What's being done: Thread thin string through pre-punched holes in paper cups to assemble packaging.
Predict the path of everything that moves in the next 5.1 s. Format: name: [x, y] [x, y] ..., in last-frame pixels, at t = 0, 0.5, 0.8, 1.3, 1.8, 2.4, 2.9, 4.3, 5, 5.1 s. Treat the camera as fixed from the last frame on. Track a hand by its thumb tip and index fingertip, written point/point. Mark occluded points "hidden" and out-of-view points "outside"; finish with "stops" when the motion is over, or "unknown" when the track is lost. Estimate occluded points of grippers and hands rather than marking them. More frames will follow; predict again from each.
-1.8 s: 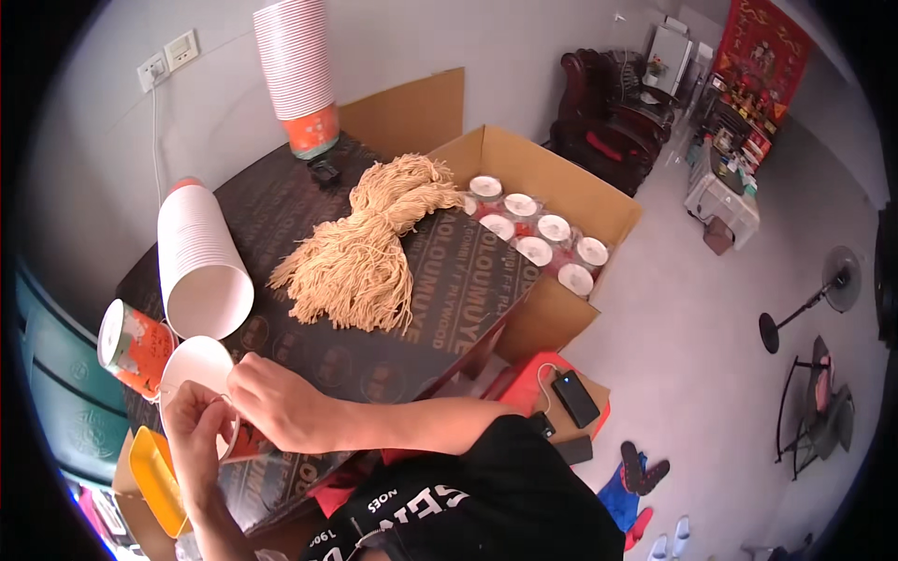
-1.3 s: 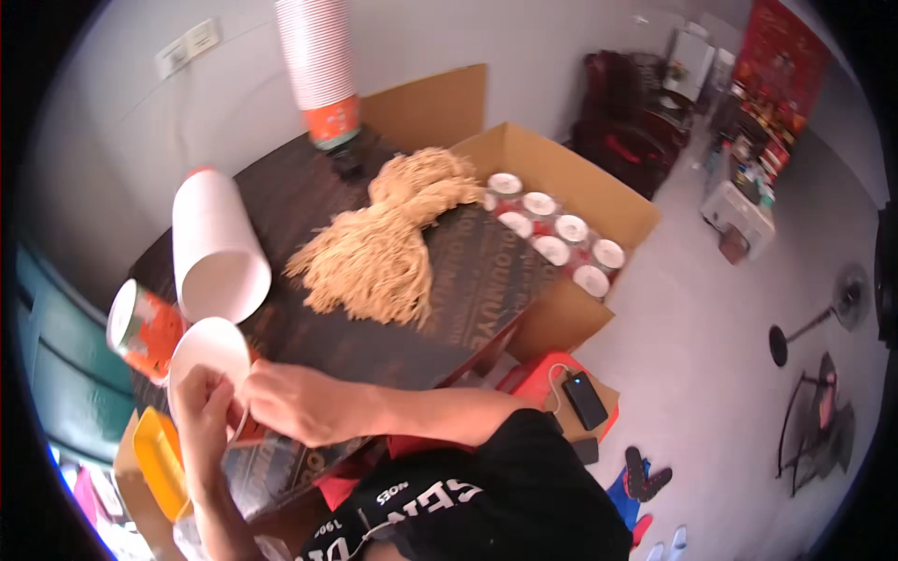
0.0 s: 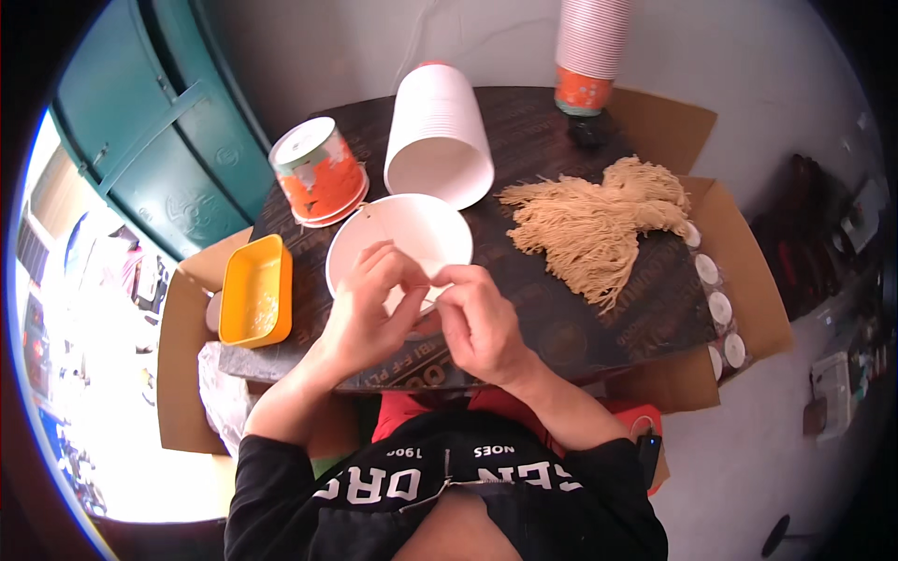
orange paper cup with white interior: [401, 257] [404, 253] [397, 254] [396, 260] [398, 258] [403, 258] [404, 261] [245, 203] [298, 133] [299, 134]
thin beige string: [428, 288] [406, 308] [403, 301] [406, 258] [406, 256] [408, 257] [449, 269] [305, 263] hidden hidden
left hand: [417, 290]/[413, 287] [398, 291]/[395, 287] [380, 297]/[384, 289] [414, 314]/[419, 310] [421, 306]/[420, 300] [424, 312]/[429, 305] [412, 311]/[416, 309] [197, 184]/[197, 169] [348, 145]/[345, 135] [351, 149]/[347, 139]
right hand: [441, 302]/[448, 295] [417, 313]/[424, 306] [419, 312]/[427, 309] [442, 301]/[448, 295] [438, 311]/[438, 307] [443, 307]/[439, 308] [479, 285]/[485, 290] [548, 289]/[541, 279] [524, 310]/[516, 308] [522, 311]/[514, 309]

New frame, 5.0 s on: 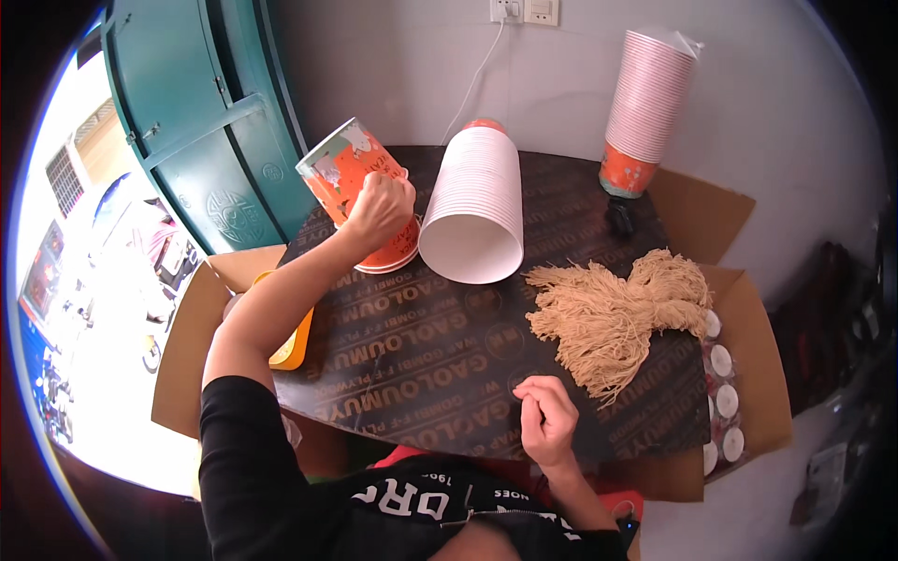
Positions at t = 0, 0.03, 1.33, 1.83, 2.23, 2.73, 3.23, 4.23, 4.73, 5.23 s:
orange paper cup with white interior: [351, 173] [352, 174] [356, 209] stops
orange paper cup with white interior: hidden hidden [479, 245] [480, 252] [465, 324] [455, 338] [410, 327] stops
thin beige string: hidden hidden hidden hidden hidden hidden hidden hidden [604, 393] [471, 421]
left hand: [397, 195]/[396, 185] [399, 199]/[397, 189] [426, 256]/[424, 243] [431, 259]/[426, 255] [394, 253]/[433, 246] [388, 307]/[413, 274] [353, 327]/[354, 329] [312, 346]/[325, 343] [310, 360]/[320, 349] [438, 416]/[437, 423]
right hand: [531, 394]/[523, 391] [529, 394]/[521, 392] [522, 260]/[533, 253] [523, 268]/[528, 265] [527, 309]/[538, 332] [515, 314]/[525, 334] [562, 372]/[560, 372] [622, 386]/[626, 383] [605, 390]/[609, 391] [487, 425]/[490, 424]

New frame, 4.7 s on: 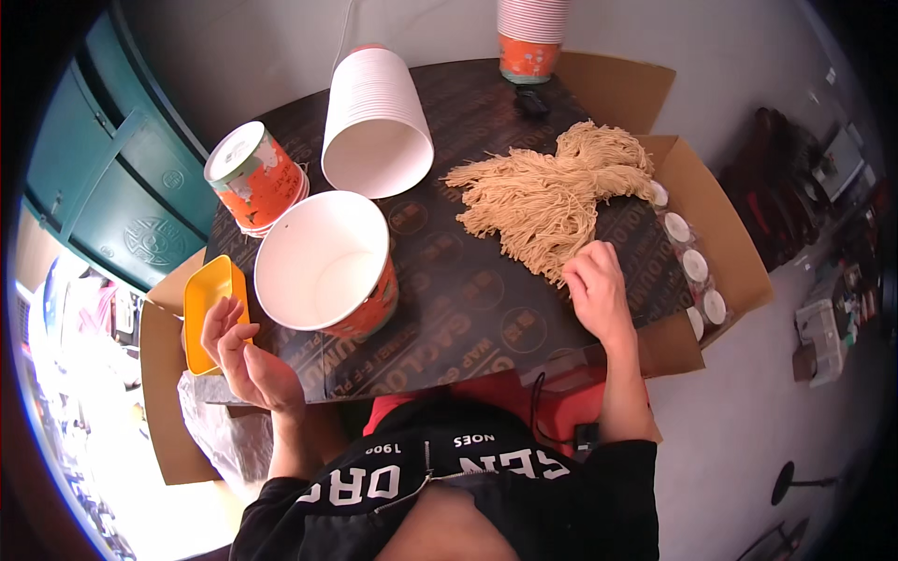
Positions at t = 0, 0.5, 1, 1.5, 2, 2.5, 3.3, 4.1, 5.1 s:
orange paper cup with white interior: [327, 265] [327, 265] [327, 265] [327, 265] [327, 265] [330, 264] [303, 279] [297, 282] [305, 278]
thin beige string: [565, 278] [428, 346] [491, 317] [463, 319] [475, 296] [471, 290] [446, 303] [455, 265] [446, 266]
left hand: [247, 344]/[255, 328] [391, 353]/[396, 361] [393, 351]/[395, 366] [383, 370]/[376, 368] [307, 300]/[300, 294] [341, 294]/[355, 271] [330, 283]/[329, 289] [348, 296]/[348, 294] [346, 296]/[340, 291]
right hand: [565, 275]/[570, 274] [446, 346]/[447, 343] [416, 356]/[415, 349] [402, 361]/[401, 366] [398, 315]/[409, 325] [392, 311]/[402, 321] [378, 324]/[376, 319] [381, 295]/[366, 306] [360, 284]/[359, 280]

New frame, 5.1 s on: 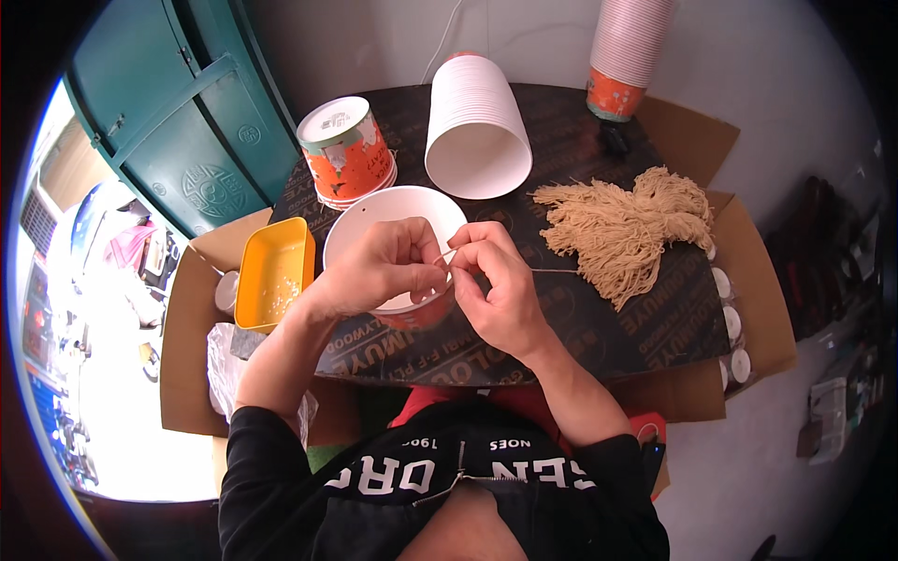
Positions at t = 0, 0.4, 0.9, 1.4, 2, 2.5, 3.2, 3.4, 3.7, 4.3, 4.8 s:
orange paper cup with white interior: [397, 255] [397, 256] [396, 256] [402, 251] [407, 251] stops
thin beige string: [542, 271] [535, 277] [540, 275] [537, 278] [535, 293] [453, 293] [458, 288] [460, 286] [461, 288] [471, 300] [463, 306]
left hand: [441, 280]/[435, 275] [437, 276]/[430, 271] [436, 283]/[432, 273] [435, 287]/[424, 275] [425, 275]/[422, 279] [421, 263]/[417, 268] [438, 283]/[442, 280] [449, 292]/[439, 282] [452, 295]/[440, 286] [435, 283]/[431, 281] [429, 275]/[426, 277]
right hand: [454, 273]/[458, 267] [457, 286]/[456, 281] [462, 275]/[451, 254] [457, 278]/[439, 252] [458, 290]/[463, 287] [462, 315]/[463, 309] [458, 284]/[457, 296] [459, 281]/[454, 295] [468, 279]/[452, 294] [491, 309]/[498, 310] [493, 328]/[495, 335]

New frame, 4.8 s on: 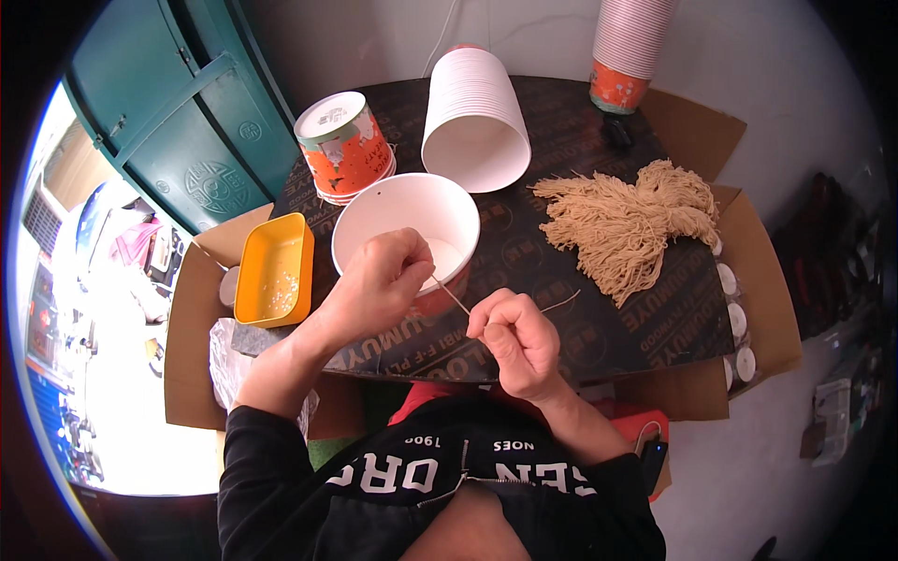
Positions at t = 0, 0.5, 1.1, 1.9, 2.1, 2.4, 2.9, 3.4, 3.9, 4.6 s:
orange paper cup with white interior: [407, 243] [421, 253] [383, 246] [418, 247] [415, 248] [413, 249] [415, 250] [407, 247] [397, 252] [397, 252]
thin beige string: [457, 302] [512, 269] [512, 228] [430, 243] [422, 246] [424, 247] [420, 245] [407, 244] [403, 295] [449, 259]
left hand: [423, 270]/[421, 272] [366, 229]/[384, 229] [353, 289]/[351, 284] [442, 325]/[438, 325] [426, 319]/[422, 332] [418, 325]/[415, 306] [442, 328]/[438, 323] [411, 326]/[404, 332] [373, 333]/[375, 333] [360, 312]/[357, 314]
right hand: [487, 324]/[489, 331] [563, 257]/[552, 262] [557, 249]/[545, 246] [488, 292]/[467, 288] [476, 299]/[459, 293] [465, 309]/[457, 300] [449, 320]/[441, 309] [443, 317]/[455, 300] [407, 345]/[422, 340] [479, 301]/[489, 312]

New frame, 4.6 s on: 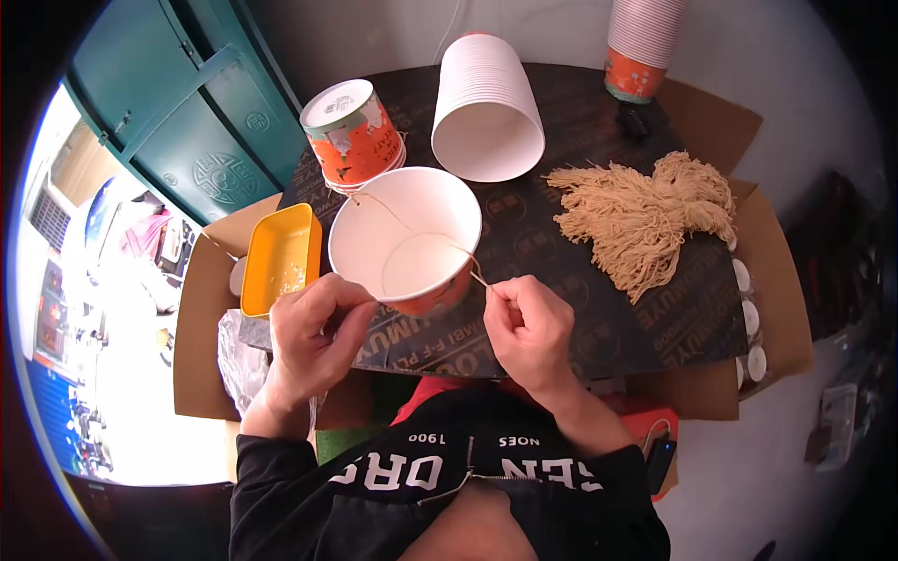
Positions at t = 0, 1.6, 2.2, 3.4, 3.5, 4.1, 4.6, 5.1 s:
thin beige string: [460, 251] [461, 241] [473, 251] [435, 223] stops
left hand: [367, 306]/[364, 308] [447, 273]/[450, 270] [456, 261]/[441, 271] [458, 263]/[453, 259] [459, 264]/[454, 259] [459, 267]/[452, 261] [451, 256]/[447, 250] [452, 262]/[447, 255]
right hand: [492, 296]/[501, 307] [471, 279]/[478, 276] [467, 283]/[471, 281] [479, 253]/[473, 237] [475, 255]/[470, 242] [479, 259]/[477, 253] [473, 257]/[463, 240] [477, 259]/[479, 255]

